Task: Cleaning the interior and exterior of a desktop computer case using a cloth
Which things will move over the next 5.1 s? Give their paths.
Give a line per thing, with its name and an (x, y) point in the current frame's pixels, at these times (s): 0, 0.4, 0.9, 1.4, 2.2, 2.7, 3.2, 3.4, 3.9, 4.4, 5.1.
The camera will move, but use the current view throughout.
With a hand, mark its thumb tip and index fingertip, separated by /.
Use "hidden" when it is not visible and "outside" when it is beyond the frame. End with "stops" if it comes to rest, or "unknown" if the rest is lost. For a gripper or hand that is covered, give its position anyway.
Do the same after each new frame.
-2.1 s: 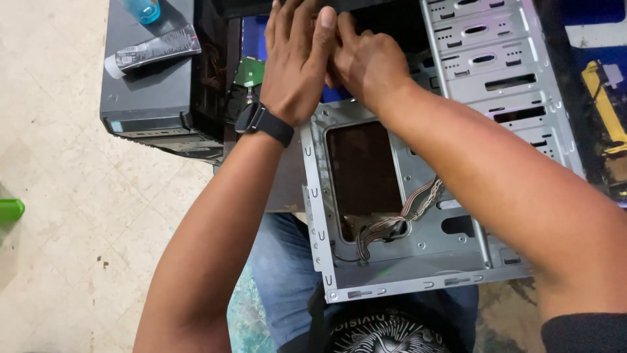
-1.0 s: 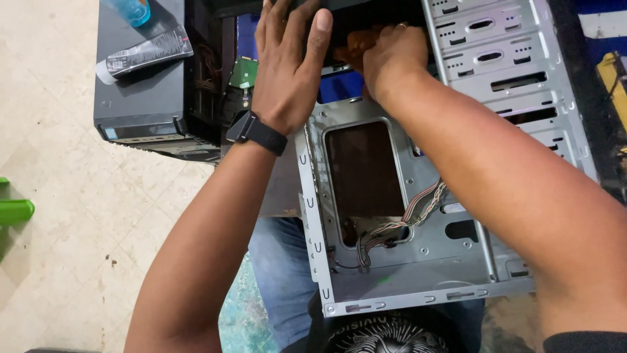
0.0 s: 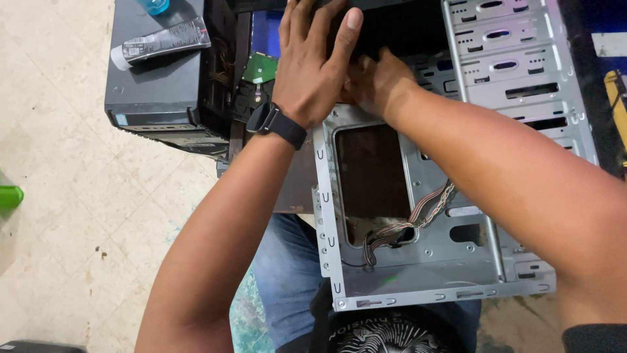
orange cloth: (349, 86) (381, 58) (374, 94) (346, 119) (376, 71) (385, 100) (373, 114) (356, 75) (351, 100) (354, 98) (344, 106)
left hand: (351, 27)/(349, 2) (351, 23)/(351, 4) (351, 27)/(353, 4) (352, 26)/(350, 10) (355, 28)/outside (355, 28)/outside (355, 26)/outside (353, 25)/outside (355, 28)/outside stops
right hand: (357, 97)/(343, 89) (398, 96)/(373, 67) (372, 95)/(371, 73) (344, 102)/(346, 91) (389, 97)/(374, 62) (407, 141)/(381, 82) (401, 132)/(380, 80) (383, 92)/(374, 71) (390, 123)/(352, 102) (369, 125)/(342, 109) (349, 120)/(339, 103)

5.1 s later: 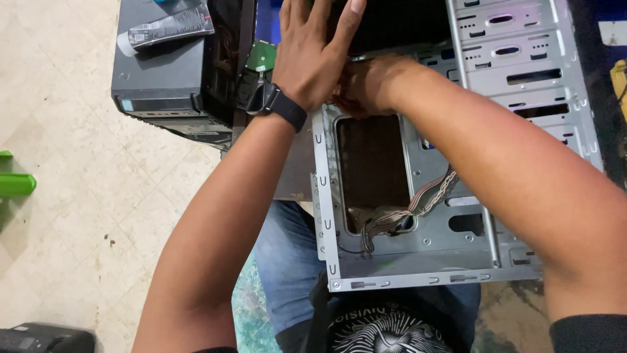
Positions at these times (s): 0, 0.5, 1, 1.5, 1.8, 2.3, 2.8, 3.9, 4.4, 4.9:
open desktop computer case: (447, 134) (448, 135) (449, 135) (451, 134) (451, 132) (451, 134) (450, 135) (433, 126) (436, 127) (445, 128)
orange cloth: (347, 96) (357, 84) (356, 97) (345, 116) (349, 143) (355, 76) (353, 70) (344, 47) (355, 90) (360, 66)
right hand: (351, 110)/(341, 94) (369, 113)/(350, 77) (382, 129)/(368, 112) (344, 147)/(353, 143) (377, 142)/(366, 152) (349, 67)/(358, 56) (362, 85)/(339, 65) (362, 72)/(362, 64) (343, 80)/(346, 66) (368, 84)/(367, 53)

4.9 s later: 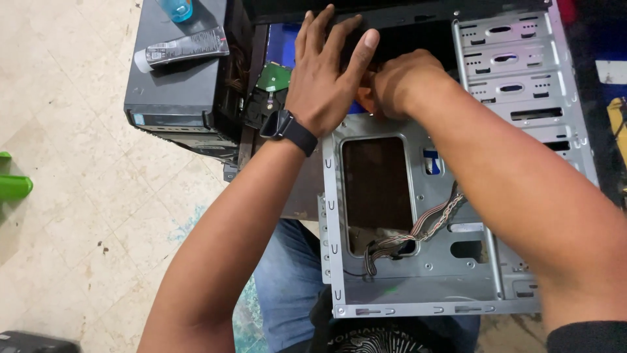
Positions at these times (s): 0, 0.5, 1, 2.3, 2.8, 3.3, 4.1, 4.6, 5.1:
orange cloth: (367, 93) (402, 68) (387, 68) (365, 136) (396, 154) (365, 120) (385, 109) (385, 63) (359, 107)
right hand: (375, 111)/(375, 81) (413, 111)/(388, 75) (402, 109)/(382, 69) (360, 128)/(373, 126) (389, 147)/(382, 132) (361, 108)/(361, 110) (401, 145)/(372, 107) (383, 98)/(382, 79) (356, 107)/(362, 93)

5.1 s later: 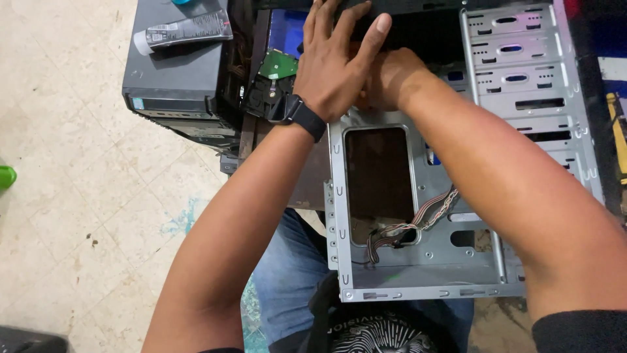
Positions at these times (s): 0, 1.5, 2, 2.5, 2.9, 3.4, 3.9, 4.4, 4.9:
open desktop computer case: (453, 153) (463, 154) (469, 152) (477, 157) (460, 157) (461, 161) (465, 163) (488, 169) (481, 170)
orange cloth: (364, 94) (373, 130) (401, 122) (401, 200) (378, 201) (518, 107) outside outside outside
left hand: (379, 30)/(370, 5) (383, 31)/(374, 8) (386, 26)/(377, 3) (393, 20)/(382, 2) (387, 22)/(375, 3) (385, 21)/(373, 4) (371, 40)/outside (373, 253)/(324, 176) (324, 252)/(314, 183)
right hand: (362, 94)/(367, 81) (372, 126)/(363, 111) (394, 131)/(384, 100) (389, 190)/(389, 171) (396, 223)/(391, 194) (543, 144)/(527, 154) outside outside/(614, 194) outside

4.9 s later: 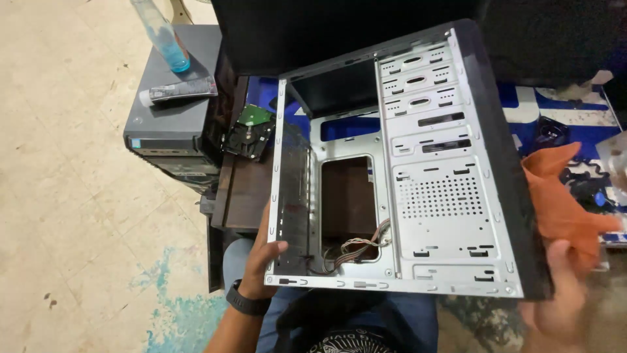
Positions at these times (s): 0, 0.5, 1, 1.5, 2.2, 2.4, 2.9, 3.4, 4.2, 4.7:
open desktop computer case: (392, 172) (378, 171) (371, 180) (374, 173) (379, 159) (400, 171) (372, 188) (375, 189) (385, 163) (381, 163)
orange cloth: (563, 206) (570, 198) (532, 205) (533, 158) (493, 235) (533, 214) (484, 220) (509, 235) (475, 194) (419, 241)
left hand: (283, 242)/(277, 194) (268, 224)/(275, 183) (288, 283)/(287, 266) (276, 278)/(256, 268) (286, 263)/(269, 269) (310, 288)/(286, 269) (359, 299)/(320, 286) (362, 292)/(327, 278) (359, 262)/(344, 246) (356, 262)/(336, 250)
right hand: (564, 243)/(554, 210) (609, 269)/(609, 195) (504, 271)/(530, 219) (525, 181)/(529, 166) (484, 252)/(476, 215) (557, 232)/(511, 190) (470, 227)/(456, 221) (512, 255)/(503, 229) (469, 230)/(473, 188) (438, 265)/(438, 259)

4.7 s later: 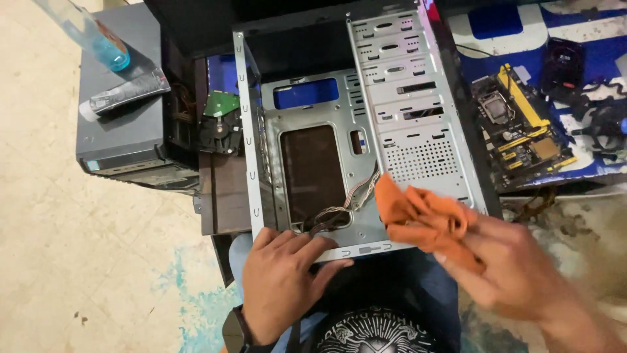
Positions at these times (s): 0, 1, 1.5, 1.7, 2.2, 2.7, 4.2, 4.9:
open desktop computer case: (364, 139) (362, 153) (366, 151) (369, 152) (362, 150) (358, 139) (357, 128) (357, 134)
orange cloth: (423, 220) (349, 274) (319, 290) (320, 291) (346, 270) (419, 264) outside (236, 11)
left hand: (353, 261)/(330, 250) (302, 302)/(339, 226) (309, 314)/(345, 228) (299, 314)/(340, 228) (288, 334)/(349, 242) (334, 302)/(343, 240) (336, 238)/(319, 252) (345, 253)/(320, 253)
right hand: (448, 244)/(447, 237) (364, 273)/(353, 256) (333, 290)/(329, 268) (339, 293)/(332, 271) (364, 270)/(354, 254) (423, 261)/(433, 246) (430, 5)/(436, 12) (262, 23)/(244, 22)

